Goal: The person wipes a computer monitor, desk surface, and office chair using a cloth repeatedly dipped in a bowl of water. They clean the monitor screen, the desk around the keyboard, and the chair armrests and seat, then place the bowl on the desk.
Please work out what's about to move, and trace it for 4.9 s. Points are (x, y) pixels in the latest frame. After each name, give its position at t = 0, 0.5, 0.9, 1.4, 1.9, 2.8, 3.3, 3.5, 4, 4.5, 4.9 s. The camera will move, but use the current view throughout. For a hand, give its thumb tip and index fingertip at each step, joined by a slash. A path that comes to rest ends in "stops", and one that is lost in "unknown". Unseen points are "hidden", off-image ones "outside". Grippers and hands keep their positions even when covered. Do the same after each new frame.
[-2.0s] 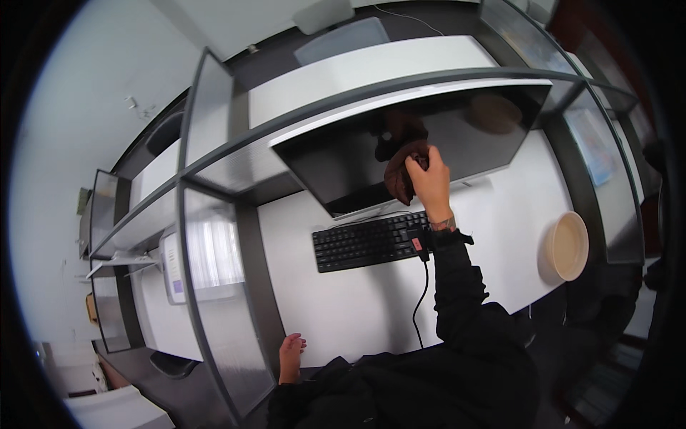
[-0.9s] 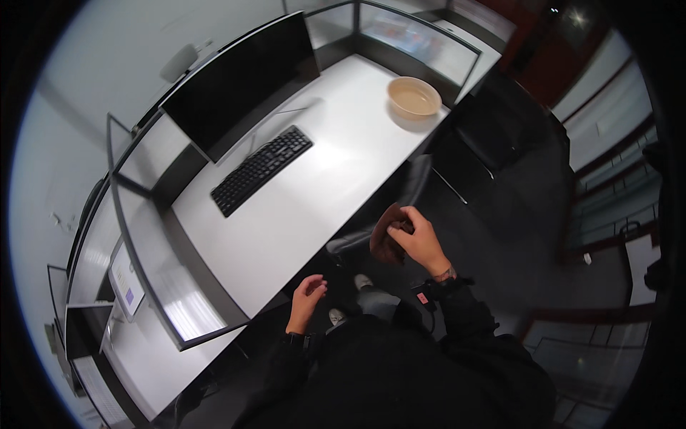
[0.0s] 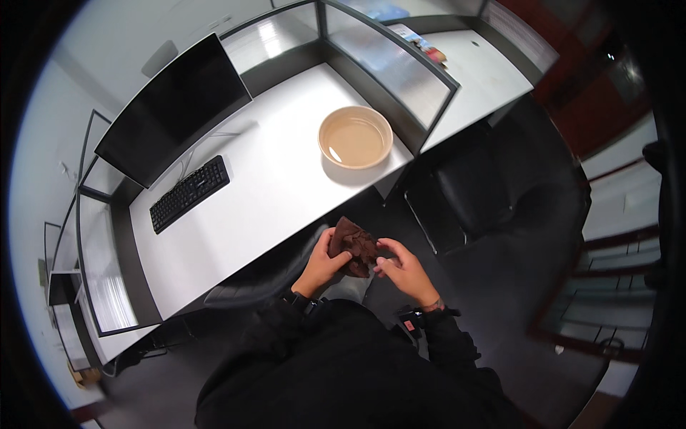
dark brown cloth: (354, 247) (300, 147) (269, 136) (228, 127) (216, 118) (217, 60) (167, 99) (196, 88) (224, 112) (220, 125) (257, 113)
left hand: (349, 254)/(345, 232) (299, 149)/(287, 145) (261, 136)/(257, 138) (222, 125)/(219, 130) (217, 115)/(206, 123) (229, 70)/(225, 61) (181, 97)/(171, 96) (217, 88)/(207, 82) (240, 110)/(230, 107) (221, 121)/(212, 130) (265, 108)/(253, 113)
right hand: (380, 262)/(380, 243) (440, 190)/(436, 188) (473, 150)/(469, 151) (488, 140)/(487, 140) (479, 142)/(480, 143) (472, 152)/(474, 154) (471, 155)/(474, 157) (473, 159)/(476, 162) (480, 163)/(484, 166) (472, 157)/(474, 159) (481, 167)/(483, 168)

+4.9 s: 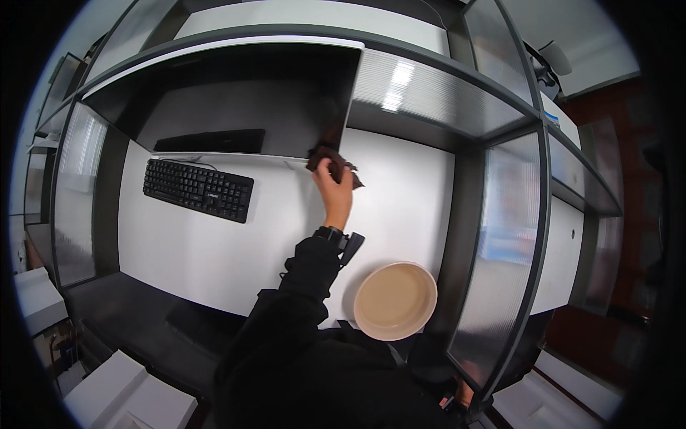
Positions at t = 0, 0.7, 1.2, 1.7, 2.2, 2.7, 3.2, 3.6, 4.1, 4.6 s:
dark brown cloth: (333, 165) (296, 126) (393, 196) (326, 353) (267, 415) outside (227, 408) (306, 347) (380, 343) (395, 303)
left hand: (347, 169)/(329, 159) (320, 135)/(302, 124) (397, 209)/(392, 190) (328, 355)/(318, 342) (265, 417)/(254, 410) outside (227, 410)/(217, 402) (307, 352)/(299, 337) (379, 358)/(378, 335) (370, 339)/(376, 326)
right hand: (460, 366)/(460, 365) (460, 360)/(460, 361) (459, 364)/(455, 364) (452, 353)/(450, 354) (395, 362)/(395, 362) (294, 390)/(297, 389) (371, 369)/(371, 370) (409, 340)/(405, 340) (377, 366)/(381, 331) (398, 317)/(400, 300)

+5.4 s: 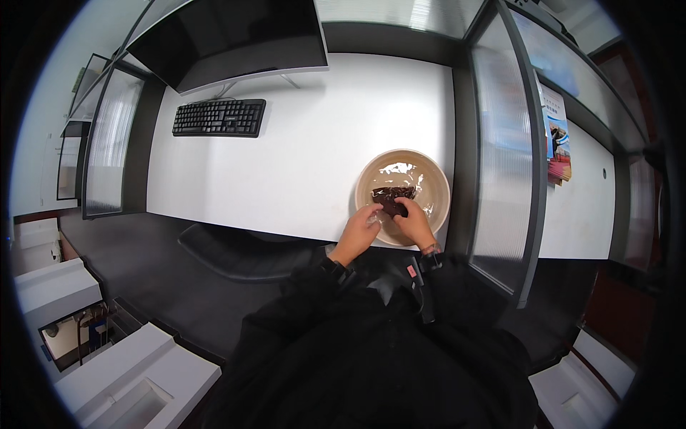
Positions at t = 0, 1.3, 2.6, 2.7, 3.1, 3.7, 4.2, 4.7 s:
dark brown cloth: (392, 201) (398, 207) (394, 212) (395, 212) (394, 218) (392, 204) (383, 212) (402, 198)
left hand: (377, 219)/(380, 207) (387, 208)/(388, 195) (400, 194)/(412, 199) (401, 194)/(412, 199) (393, 199)/(398, 211) (383, 208)/(384, 201) (377, 196)/(385, 198) (391, 183)/(402, 189)
right hand: (397, 216)/(397, 201) (412, 215)/(410, 200) (389, 213)/(394, 197) (391, 209)/(397, 198) (399, 199)/(398, 205) (399, 212)/(409, 191) (393, 219)/(389, 205) (416, 198)/(416, 181)

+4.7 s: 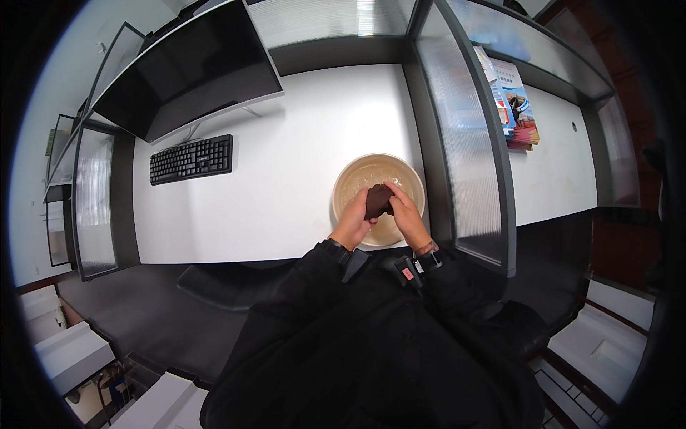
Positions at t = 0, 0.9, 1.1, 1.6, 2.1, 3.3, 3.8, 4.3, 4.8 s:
dark brown cloth: (377, 201) (377, 212) (378, 210) (380, 208) (383, 210) (375, 199) (378, 210) (376, 215) (377, 209)
left hand: (364, 188)/(376, 192) (371, 194)/(388, 200) (371, 190)/(383, 196) (372, 191)/(371, 197) (371, 190)/(372, 196) (373, 188)/(375, 193) (381, 198)/(373, 204) (383, 207)/(377, 210) (352, 189)/(370, 200)
right hand: (390, 198)/(387, 182) (384, 197)/(379, 196) (385, 195)/(381, 196) (386, 188)/(379, 194) (383, 190)/(376, 193) (383, 189)/(379, 192) (383, 192)/(371, 199) (377, 197)/(366, 206) (378, 204)/(378, 199)

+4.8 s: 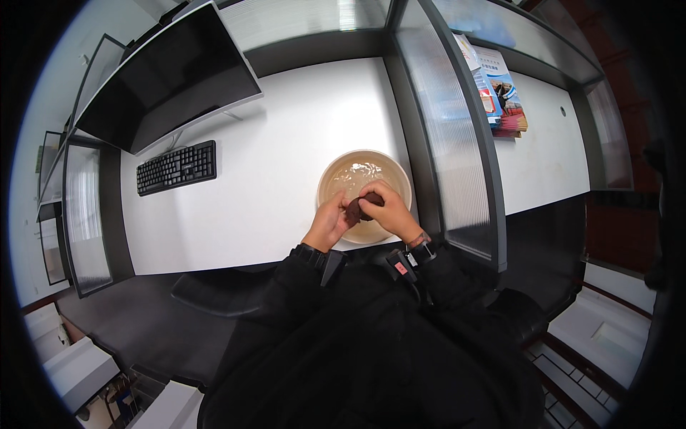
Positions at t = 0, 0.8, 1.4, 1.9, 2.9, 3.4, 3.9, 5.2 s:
dark brown cloth: (362, 207) (365, 196) (368, 218) (370, 223) (364, 209) (368, 188) (422, 158) (334, 222)
left hand: (337, 188)/(356, 197) (363, 185)/(362, 194) (375, 210)/(369, 216) (373, 215)/(366, 218) (371, 220)/(365, 198) (376, 194)/(368, 185) (429, 168)/(420, 147) (325, 224)/(328, 206)
right hand: (363, 202)/(363, 197) (375, 186)/(368, 184) (370, 205)/(366, 202) (366, 205)/(357, 204) (373, 196)/(369, 196) (383, 222)/(377, 208) (415, 266)/(409, 254) (372, 218)/(364, 212)

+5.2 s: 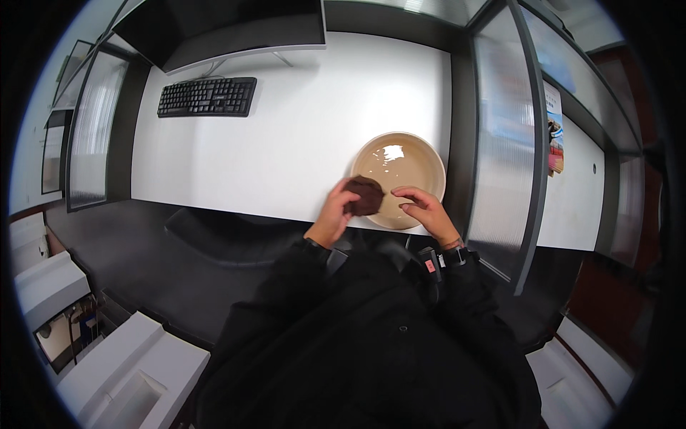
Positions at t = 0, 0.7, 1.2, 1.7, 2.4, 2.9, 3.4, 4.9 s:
dark brown cloth: (363, 196) (319, 188) (291, 166) (313, 158) (339, 136) (395, 101) (373, 125) (383, 101)
left hand: (355, 196)/(362, 178) (333, 198)/(337, 193) (282, 165)/(278, 160) (323, 165)/(322, 152) (344, 149)/(349, 135) (398, 115)/(406, 104) (368, 134)/(379, 135) (384, 113)/(393, 104)
right hand: (404, 204)/(397, 196) (407, 209)/(401, 202) (411, 212)/(406, 207) unknown

